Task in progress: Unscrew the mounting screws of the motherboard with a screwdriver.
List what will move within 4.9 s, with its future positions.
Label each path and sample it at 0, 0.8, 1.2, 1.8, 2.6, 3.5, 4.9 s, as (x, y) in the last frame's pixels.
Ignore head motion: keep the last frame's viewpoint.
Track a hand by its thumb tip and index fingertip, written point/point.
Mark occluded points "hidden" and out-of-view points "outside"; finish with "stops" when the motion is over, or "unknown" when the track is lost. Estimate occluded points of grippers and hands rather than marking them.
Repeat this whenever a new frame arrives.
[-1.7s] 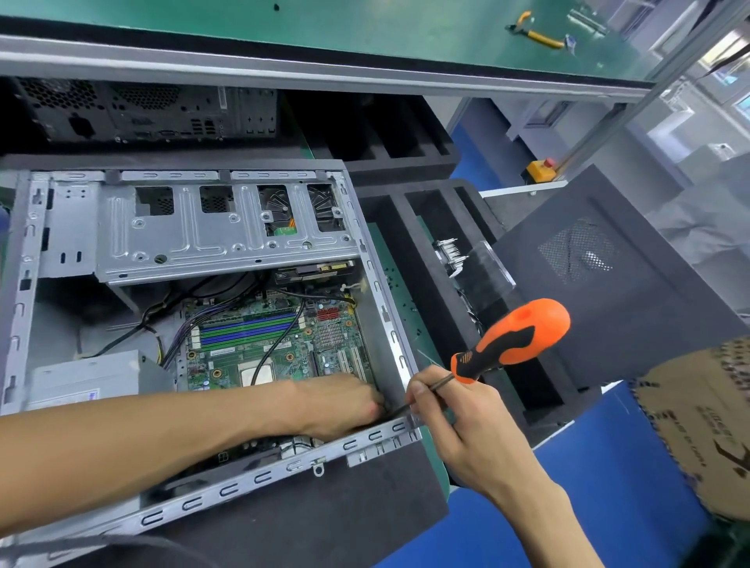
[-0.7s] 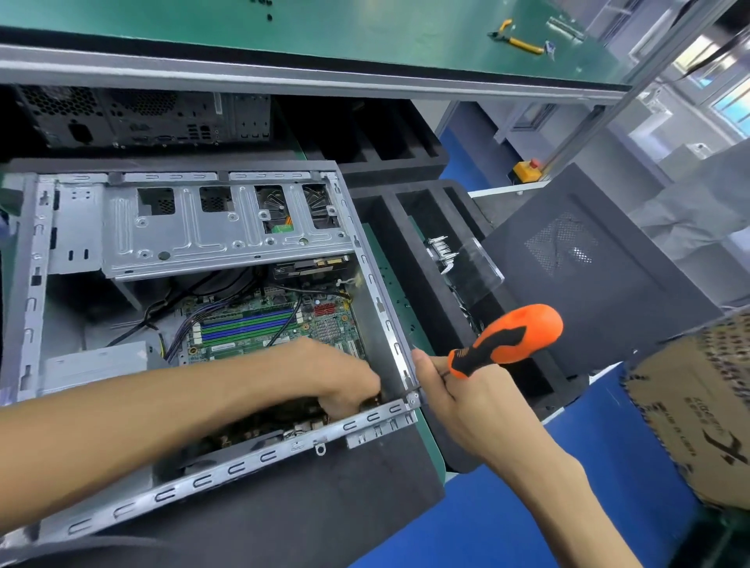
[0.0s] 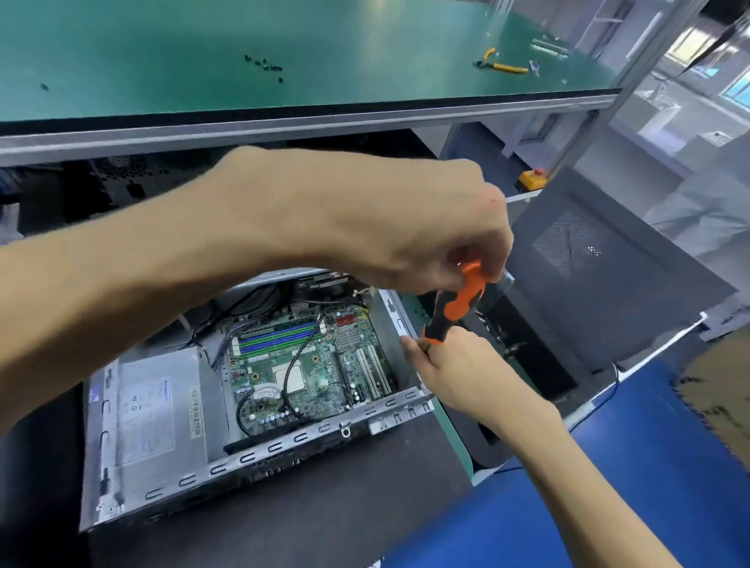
long orange and black screwdriver: (438, 328) (421, 314) (423, 322) (428, 318) (430, 315) (436, 313) (514, 270)
left hand: (483, 284)/(479, 281) (466, 286)/(463, 278) (509, 254)/(435, 243) (504, 282)/(457, 254) (503, 261)/(437, 239) (528, 233)/(419, 246) (378, 391)/(374, 395)
right hand: (401, 330)/(430, 361) (390, 344)/(403, 345) (390, 342)/(423, 370) (396, 349)/(425, 372) (396, 343)/(433, 374) (397, 351)/(410, 353) (453, 325)/(441, 327)

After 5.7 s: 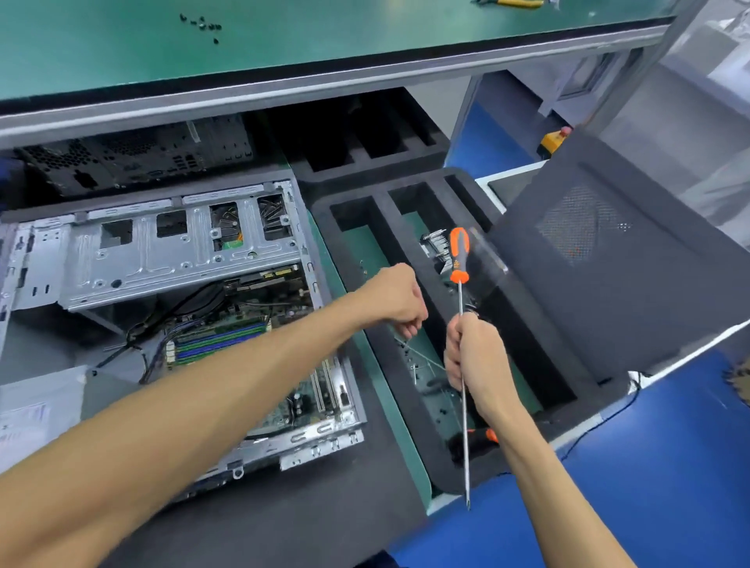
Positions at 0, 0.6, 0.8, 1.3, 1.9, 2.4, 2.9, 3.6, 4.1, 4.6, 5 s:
long orange and black screwdriver: (459, 279) (411, 298) (362, 328) (356, 329) hidden hidden hidden hidden hidden hidden hidden
black cable with orange connector: (220, 389) (220, 389) (220, 389) (220, 389) (220, 389) (220, 389) (220, 389) (220, 389) (220, 389) (245, 362) (235, 347)
left hand: (417, 317)/(421, 323) (380, 275)/(411, 279) (315, 306)/(347, 310) (270, 367)/(298, 368) (216, 345)/(222, 315) (205, 336)/(219, 335) (210, 329)/(221, 332) (196, 396)/(195, 396) (191, 366)/(198, 369) (232, 443)/(242, 424) (234, 385)/(225, 386)
right hand: (458, 336)/(461, 344) (416, 343)/(430, 361) (380, 371)/(390, 381) (366, 364)/(376, 364) (293, 295)/(292, 249) (299, 287)/(292, 256) (301, 287)/(292, 255) (230, 274)/(226, 256) (231, 272)/(217, 267) (245, 267)/(239, 260) (244, 265)/(239, 261)

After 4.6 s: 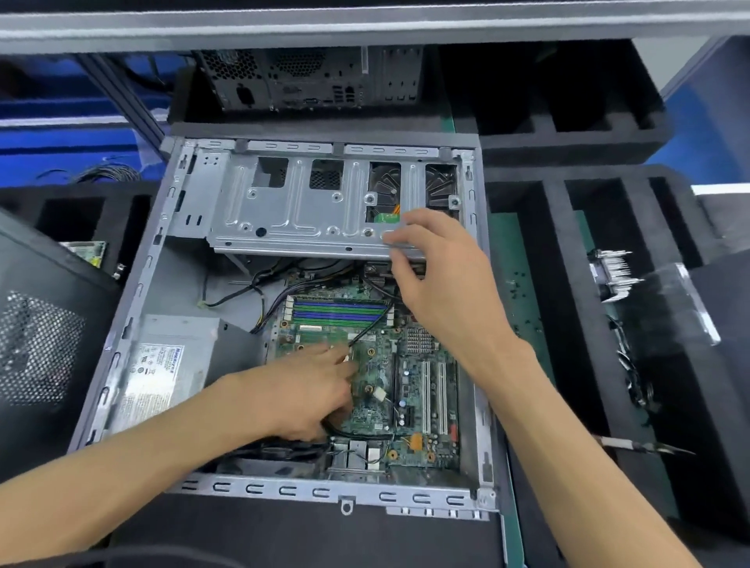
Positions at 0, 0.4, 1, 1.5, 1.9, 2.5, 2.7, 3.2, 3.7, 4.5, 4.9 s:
long orange and black screwdriver: hidden hidden hidden hidden hidden hidden (491, 298) outside (392, 129) (294, 201) (278, 209)
black cable with orange connector: (355, 341) (355, 330) (383, 287) (386, 291) (387, 290) (340, 326) (319, 342) (422, 317) (382, 328) (333, 340) (332, 343)
left hand: (328, 429)/(340, 409) (349, 377)/(338, 372) (351, 328)/(367, 295) (349, 312)/(365, 296) (344, 310)/(361, 302) (544, 335)/(559, 343) (545, 368)/(550, 377) (407, 316)/(408, 300) (333, 385)/(317, 354) (355, 402)/(341, 373) (353, 401)/(338, 381)
right hand: (399, 253)/(392, 240) (399, 250)/(393, 242) (426, 229)/(440, 193) (429, 229)/(441, 200) (428, 223)/(439, 197) (552, 361)/(548, 369) (489, 407)/(502, 409) outside (313, 199)/(280, 221) (273, 260)/(266, 277) (260, 264)/(258, 279)

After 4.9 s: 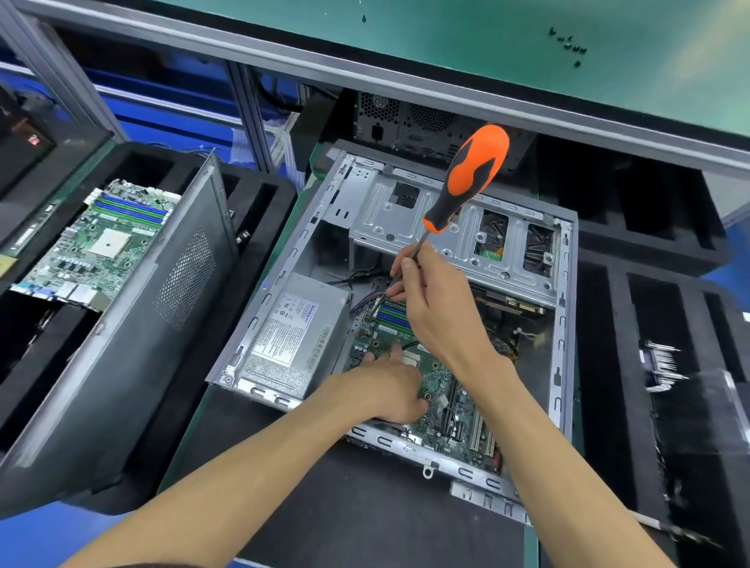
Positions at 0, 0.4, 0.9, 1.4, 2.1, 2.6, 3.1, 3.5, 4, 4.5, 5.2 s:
long orange and black screwdriver: (435, 221) (431, 224) (428, 231) (428, 229) (410, 222) (398, 223) (401, 206) (395, 187) (394, 184) (395, 180) (439, 205)
black cable with orange connector: (409, 345) (409, 346) hidden hidden hidden (369, 339) stops
left hand: (422, 398)/(404, 380) (422, 397)/(406, 377) (422, 396)/(403, 383) (422, 396)/(406, 376) (396, 357)/(392, 355) (408, 190)/(423, 131) (436, 181)/(461, 150) (425, 181)/(440, 162) (429, 175)/(433, 163) (436, 167)/(439, 154) (344, 78)/(376, 105)
right hand: (408, 258)/(395, 270) (404, 261)/(393, 271) (400, 264)/(390, 274) (401, 262)/(391, 274) (386, 257)/(390, 272) (376, 264)/(372, 274) (374, 261)/(399, 277) (364, 258)/(393, 283) (358, 251)/(392, 282) (368, 258)/(393, 285) (387, 262)/(380, 282)

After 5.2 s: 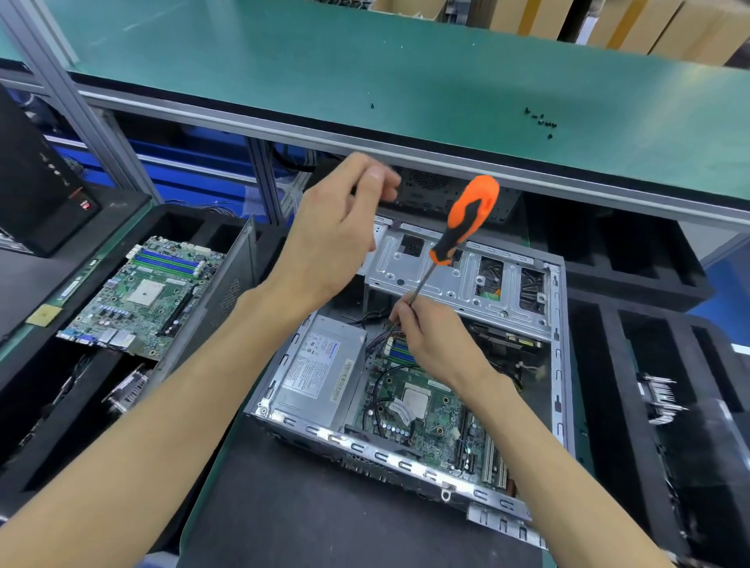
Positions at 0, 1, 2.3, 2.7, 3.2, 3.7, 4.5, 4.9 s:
long orange and black screwdriver: (443, 254) (431, 284) (419, 287) (435, 274) (553, 221) outside outside (603, 282)
black cable with orange connector: (384, 374) (384, 374) (384, 374) (384, 374) (384, 374) (384, 374) (384, 374) (367, 413)
left hand: (371, 169)/(394, 184) (368, 307)/(374, 317) (369, 310)/(371, 324) (369, 309)/(373, 322) (383, 287)/(398, 300) (540, 338)/(525, 357) (666, 431)/(676, 448) (454, 360)/(466, 371)
right hand: (400, 304)/(394, 321) (396, 320)/(396, 338) (386, 323)/(388, 320) (397, 318)/(396, 330) (461, 283)/(452, 298) (737, 330)/(728, 352) (738, 410)/outside (596, 325)/(582, 371)

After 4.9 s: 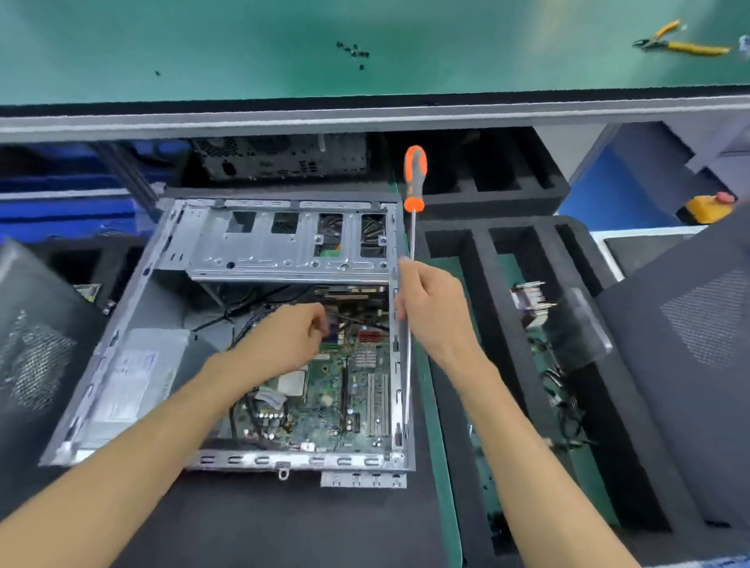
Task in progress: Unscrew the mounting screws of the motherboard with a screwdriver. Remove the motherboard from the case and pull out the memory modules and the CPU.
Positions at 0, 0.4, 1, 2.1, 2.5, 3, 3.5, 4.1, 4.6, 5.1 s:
long orange and black screwdriver: (414, 211) (371, 211) (369, 211) (488, 456) (480, 431) (466, 410) stops
green motherboard: (319, 384) (319, 384) (319, 384) (319, 384) (319, 384) (319, 384) (309, 371) (319, 371) (317, 373) (311, 369)
black cable with orange connector: (252, 408) (256, 414) (256, 409) (266, 349) (266, 349) (248, 399) (250, 403) (279, 339) stops
left hand: (309, 330)/(323, 337) (289, 324)/(298, 316) (292, 311)/(290, 319) (497, 431)/(488, 424) (472, 404)/(488, 421) (276, 339)/(286, 312) (278, 314)/(285, 317) (286, 307)/(280, 316) (280, 372)/(274, 374) (266, 420)/(274, 407)
right hand: (407, 256)/(410, 305) (358, 257)/(369, 305) (355, 261)/(367, 302) (485, 459)/(493, 487) (491, 430)/(509, 450) (312, 341)/(315, 344) (315, 342)/(329, 317) (345, 404)/(351, 391) (345, 401)/(355, 347) (330, 411)/(336, 375)

